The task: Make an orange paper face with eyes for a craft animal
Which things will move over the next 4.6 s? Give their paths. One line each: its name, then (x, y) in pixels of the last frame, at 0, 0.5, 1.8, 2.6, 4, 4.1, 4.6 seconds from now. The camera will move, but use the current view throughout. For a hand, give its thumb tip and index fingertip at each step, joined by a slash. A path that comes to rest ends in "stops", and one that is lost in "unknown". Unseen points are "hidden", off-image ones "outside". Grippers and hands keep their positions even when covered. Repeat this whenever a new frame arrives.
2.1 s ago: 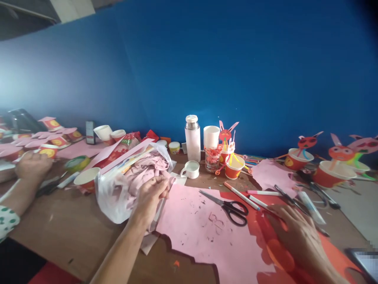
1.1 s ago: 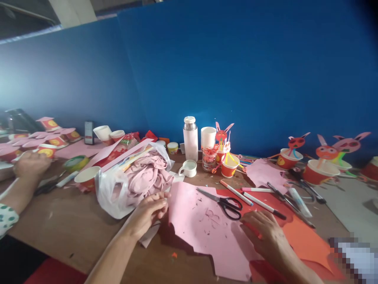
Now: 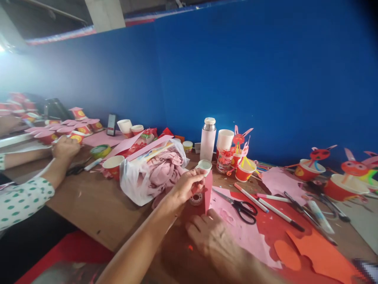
large pink paper sheet: (233, 222) (230, 214) (236, 219) stops
clear tape roll: (196, 197) hidden (224, 214) (227, 214) stops
white and blue glue stick: (320, 216) (320, 216) (320, 216) (320, 216) (318, 208) (321, 201) (247, 217)
left hand: (207, 177)/(205, 175) (200, 179)/(198, 176) (223, 191)/(220, 191) (227, 193)/(223, 193) (240, 202)/(237, 202) (238, 200)/(235, 202) (243, 222)/(252, 229)
right hand: (192, 231)/(191, 229) (192, 213)/(188, 207) (222, 227)/(220, 207) (287, 200)/(281, 200) (314, 204)/(320, 209) (312, 200)/(314, 201) (247, 221)/(244, 215)

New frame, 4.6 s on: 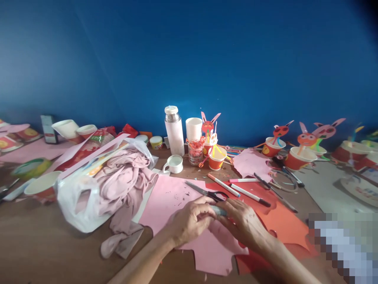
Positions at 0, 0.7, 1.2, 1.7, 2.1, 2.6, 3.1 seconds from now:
white and blue glue stick: (217, 211) (218, 215) (217, 217) (196, 198) (190, 199) (196, 202) (233, 201)
left hand: (212, 218)/(221, 223) (211, 207)/(215, 205) (210, 203)/(212, 206) (189, 183)/(188, 187) (193, 187)/(189, 193) (199, 187)/(196, 195) (216, 191)/(215, 195)
right hand: (218, 214)/(215, 208) (218, 221)/(217, 216) (217, 221)/(213, 214) (229, 207)/(224, 203) (237, 202)/(237, 203) (229, 204)/(228, 204) (231, 204)/(226, 205)

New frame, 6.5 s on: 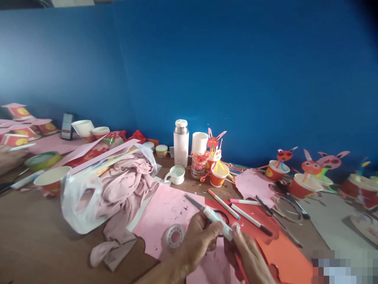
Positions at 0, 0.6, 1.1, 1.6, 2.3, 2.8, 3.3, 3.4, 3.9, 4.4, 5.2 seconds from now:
white and blue glue stick: (219, 223) (219, 222) (218, 222) (224, 219) (253, 231) (228, 249) (238, 250) (237, 251) (255, 242) (241, 230) (239, 232)
small pink paper eye: hidden hidden hidden hidden hidden hidden (222, 228) (222, 228) (221, 223) (214, 219) (220, 219)
left hand: (224, 221)/(217, 226) (225, 220)/(218, 226) (226, 221)/(219, 226) (226, 222)/(224, 228) (201, 197)/(216, 202) (205, 201)/(224, 207) (223, 222)/(224, 235) (223, 222)/(224, 236) (221, 223)/(220, 228) (217, 219)/(219, 228) (218, 230)/(227, 222)
right hand: (229, 225)/(231, 258) (227, 230)/(229, 246) (227, 228)/(230, 247) (232, 222)/(227, 224) (255, 219)/(245, 224) (230, 239)/(216, 235) (240, 237)/(224, 230) (238, 239)/(224, 232) (243, 235)/(237, 224) (242, 234)/(235, 222) (234, 231)/(231, 222)

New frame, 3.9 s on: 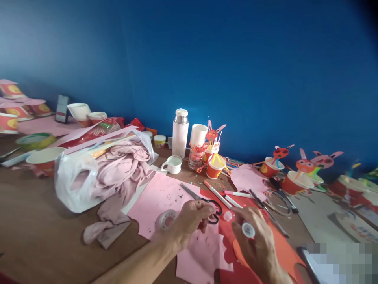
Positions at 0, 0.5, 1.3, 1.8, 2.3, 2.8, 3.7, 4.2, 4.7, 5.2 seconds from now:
white and blue glue stick: (246, 228) (234, 217) (232, 218) (235, 216) (235, 217) (232, 219) (231, 220) (233, 217) (233, 218) (240, 211)
left hand: (215, 210)/(213, 215) (211, 206)/(212, 214) (212, 216)/(220, 209) (214, 214)/(220, 205) (214, 220)/(222, 208) (212, 218)/(219, 207) (211, 220)/(220, 213) (212, 218)/(221, 207) (214, 220)/(222, 209) (217, 215)/(220, 207)
right hand: (235, 221)/(231, 211) (235, 219)/(228, 209) (227, 218)/(224, 210) (230, 215)/(227, 208) (230, 215)/(228, 209) (228, 219)/(226, 210) (227, 219)/(222, 210) (230, 216)/(225, 208) (229, 215)/(224, 209) (238, 210)/(233, 205)

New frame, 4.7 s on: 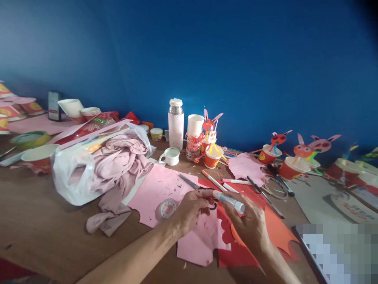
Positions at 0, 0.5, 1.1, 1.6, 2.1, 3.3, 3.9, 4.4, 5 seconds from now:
white and blue glue stick: (229, 202) (237, 196) (233, 199) (231, 199) (252, 209) (265, 210) (279, 207) (253, 217) (245, 216)
left hand: (211, 205)/(219, 195) (214, 200)/(217, 193) (215, 195)/(211, 201) (213, 194)/(210, 201) (213, 197)/(212, 198) (216, 201)/(217, 209) (248, 277)/(245, 243) (248, 275)/(241, 249) (247, 268)/(239, 247)
right hand: (225, 200)/(221, 194) (234, 194)/(230, 191) (230, 196)/(226, 192) (228, 196)/(224, 194) (242, 199)/(236, 197) (250, 202)/(250, 206) (262, 206)/(262, 211) (242, 223)/(248, 230) (237, 221)/(240, 223)

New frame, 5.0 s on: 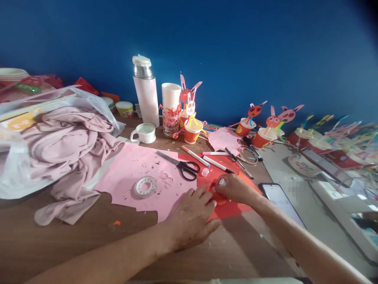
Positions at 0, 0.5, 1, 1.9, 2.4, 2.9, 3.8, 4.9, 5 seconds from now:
white and blue glue stick: (222, 181) (222, 182) (221, 183) (221, 184) (221, 184) (230, 194) (225, 207) (239, 199) (260, 187)

